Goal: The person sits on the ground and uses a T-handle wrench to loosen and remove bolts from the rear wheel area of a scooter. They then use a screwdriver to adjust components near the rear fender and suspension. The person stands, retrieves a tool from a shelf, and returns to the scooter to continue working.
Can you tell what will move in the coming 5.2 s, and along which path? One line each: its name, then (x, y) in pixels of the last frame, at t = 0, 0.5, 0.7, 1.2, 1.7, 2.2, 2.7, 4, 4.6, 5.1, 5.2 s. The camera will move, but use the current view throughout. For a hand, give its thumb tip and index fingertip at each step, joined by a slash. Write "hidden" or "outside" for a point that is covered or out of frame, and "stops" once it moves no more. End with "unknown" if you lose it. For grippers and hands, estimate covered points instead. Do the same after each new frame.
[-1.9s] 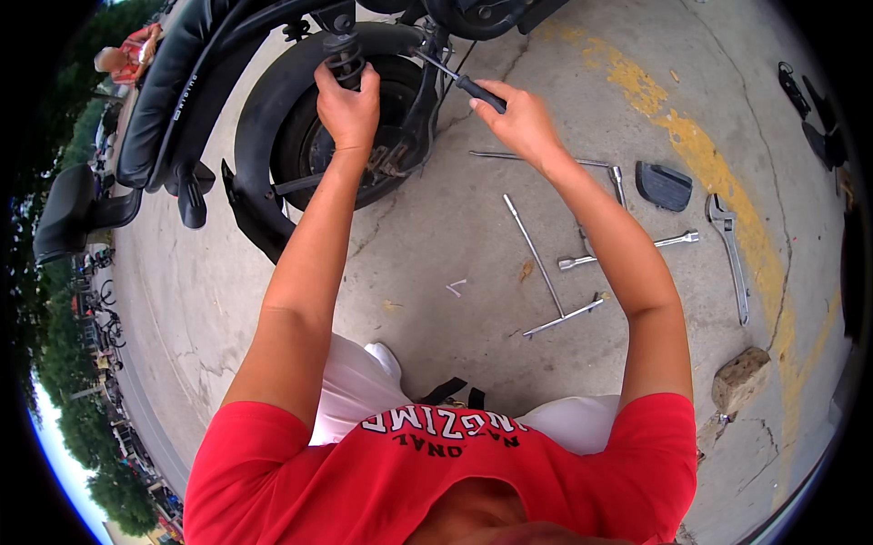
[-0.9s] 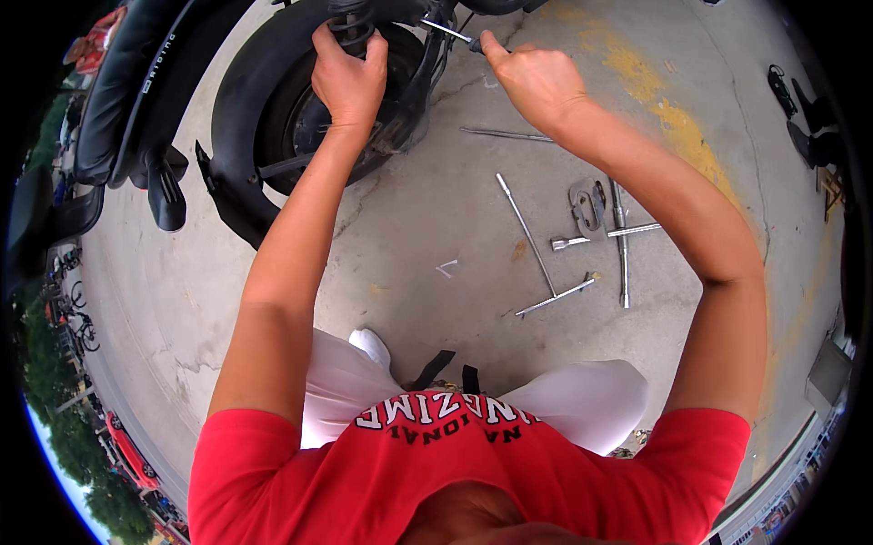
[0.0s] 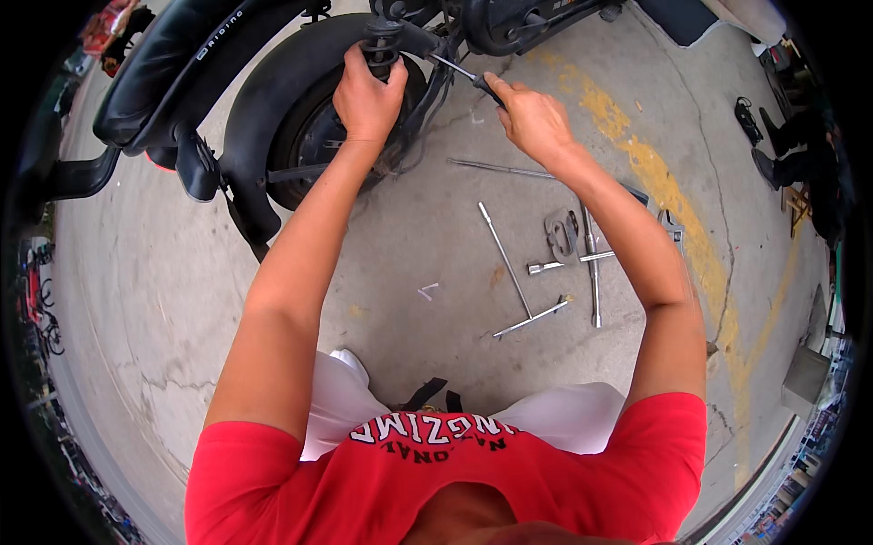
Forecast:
black-handled screwdriver: (479, 82) (485, 87) (483, 82) (500, 85) (500, 91) (494, 94) (520, 93) (516, 96) (513, 89) (493, 93) (499, 109)
left hand: (406, 57)/(372, 41) (470, 106)/(465, 89) (475, 70)/(483, 82) (495, 69)/(498, 79) (501, 71)/(499, 82) (498, 76)/(493, 88) (498, 110)/(515, 103) (515, 93)/(533, 82) (502, 87)/(518, 79) (478, 93)/(495, 83) (487, 109)/(502, 99)
right hand: (510, 105)/(499, 73) (502, 105)/(498, 91) (502, 103)/(500, 74) (522, 112)/(528, 87) (517, 111)/(520, 89) (525, 111)/(517, 107) (536, 120)/(516, 100) (550, 87)/(509, 116) (535, 105)/(539, 99) (519, 108)/(521, 101) (518, 111)/(520, 118)

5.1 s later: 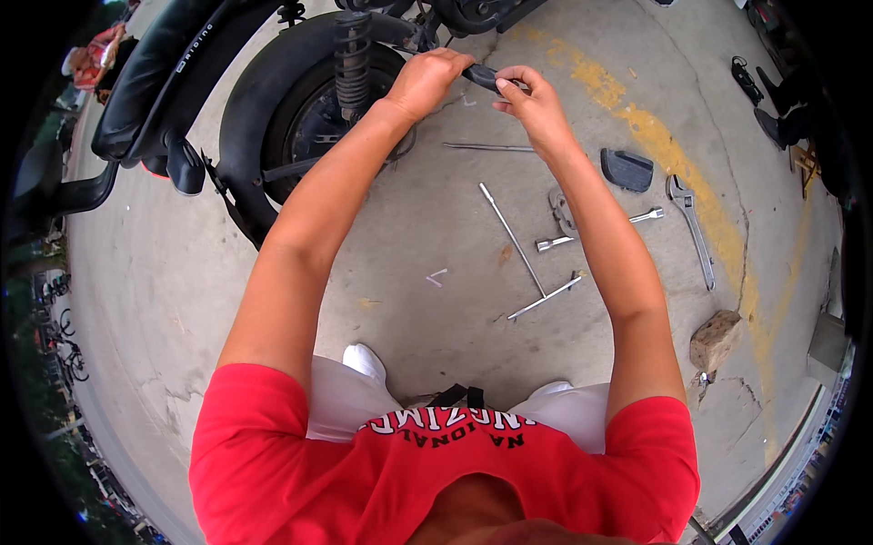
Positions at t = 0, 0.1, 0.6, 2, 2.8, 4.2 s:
black-handled screwdriver: (472, 72) (480, 87) (517, 96) (550, 108) (589, 116) (456, 237)
left hand: (458, 74)/(473, 62) (469, 88)/(483, 77) (411, 50)/(413, 46) (388, 39)/(383, 40) (382, 39)/(379, 36) (390, 209)/(398, 220)
right hand: (499, 82)/(501, 76) (498, 85)/(502, 93) (532, 105)/(528, 121) (559, 117)/(554, 133) (598, 122)/(593, 133) (460, 255)/(470, 249)

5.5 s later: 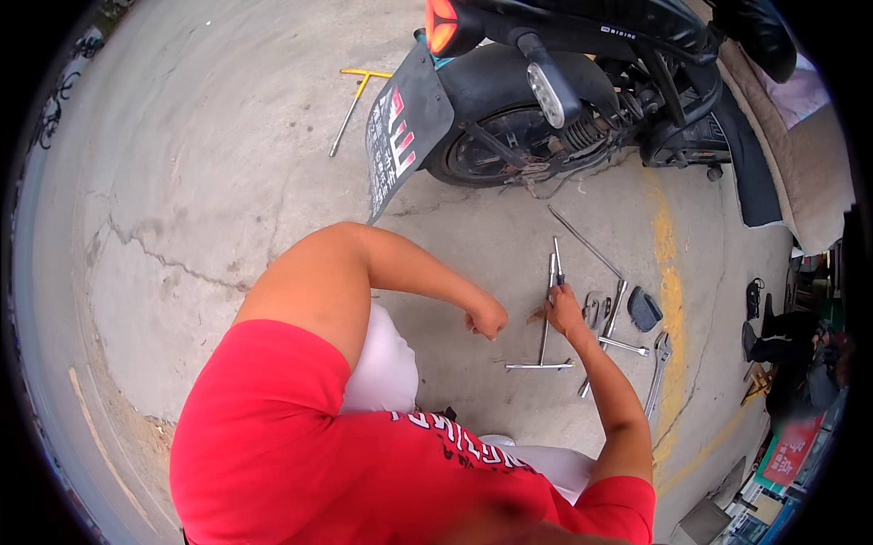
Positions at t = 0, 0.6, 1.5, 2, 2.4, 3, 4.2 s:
left hand: (489, 338)/(480, 333) (466, 336)/(476, 316) (462, 350)/(469, 349) (443, 353)/(443, 344) (484, 357)/(499, 345) (484, 355)/(497, 330) (394, 463)/(385, 459)
right hand: (545, 305)/(549, 291) (461, 317)/(463, 305) (460, 324)/(463, 313) (512, 341)/(516, 342) (524, 437)/(514, 453) (505, 443)/(498, 456) (521, 505)/(507, 504)

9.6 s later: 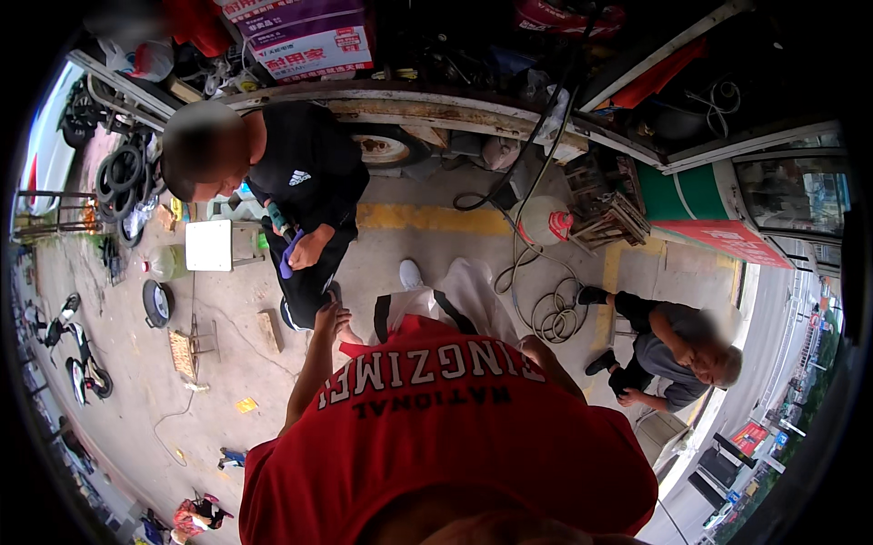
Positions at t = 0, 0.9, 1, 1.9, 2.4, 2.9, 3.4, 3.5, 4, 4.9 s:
left hand: (339, 300)/(346, 302) outside outside unknown
right hand: (518, 339)/(517, 344) (477, 115)/(478, 99) (479, 116)/(481, 99) (425, 86)/(432, 73) (428, 93)/(434, 72) (448, 50)/(450, 43) (468, 21)/(473, 19) (468, 18)/(473, 17) (464, 8)/(466, 11) (442, 221)/(448, 215)

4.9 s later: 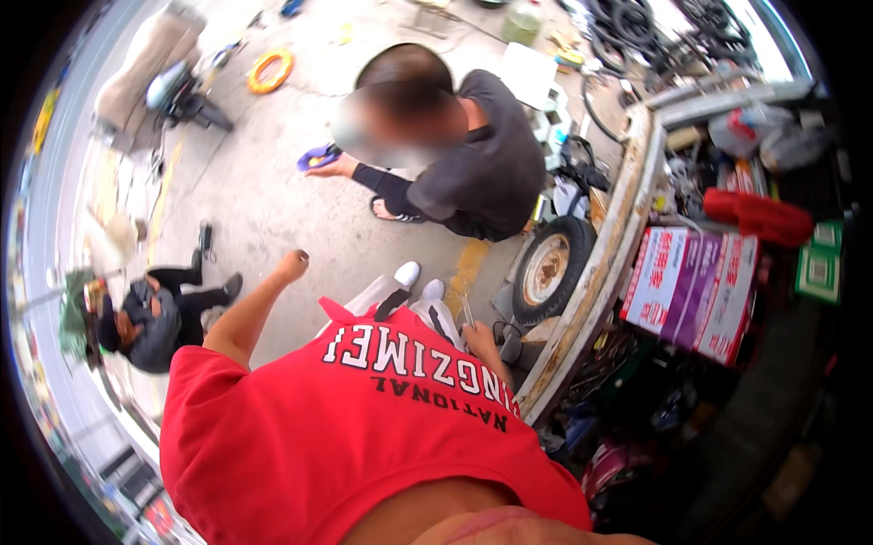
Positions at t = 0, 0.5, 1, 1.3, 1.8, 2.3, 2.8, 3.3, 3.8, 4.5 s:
small silver wrench: (468, 315) (395, 270) (267, 187) (250, 152) (202, 129) (147, 151) (121, 177) (138, 153) (117, 166) (123, 176)
left hand: (303, 268)/(305, 264) (320, 373)/(324, 378) (211, 267)/(218, 267) (223, 286)/(231, 286) (225, 280)/(232, 280) (136, 225)/(141, 225) (149, 269)/(156, 270) (96, 248)/(100, 248) (99, 253)/(103, 254) (81, 176)/(83, 176)
right hand: (464, 326)/(467, 332) (402, 279)/(413, 276) (275, 194)/(284, 192) (257, 154)/(265, 150) (207, 127)/(213, 122) (149, 147)/(153, 144) (123, 174)/(128, 172) (138, 154)/(140, 153) (116, 166)/(119, 166) (122, 181)/(120, 183)

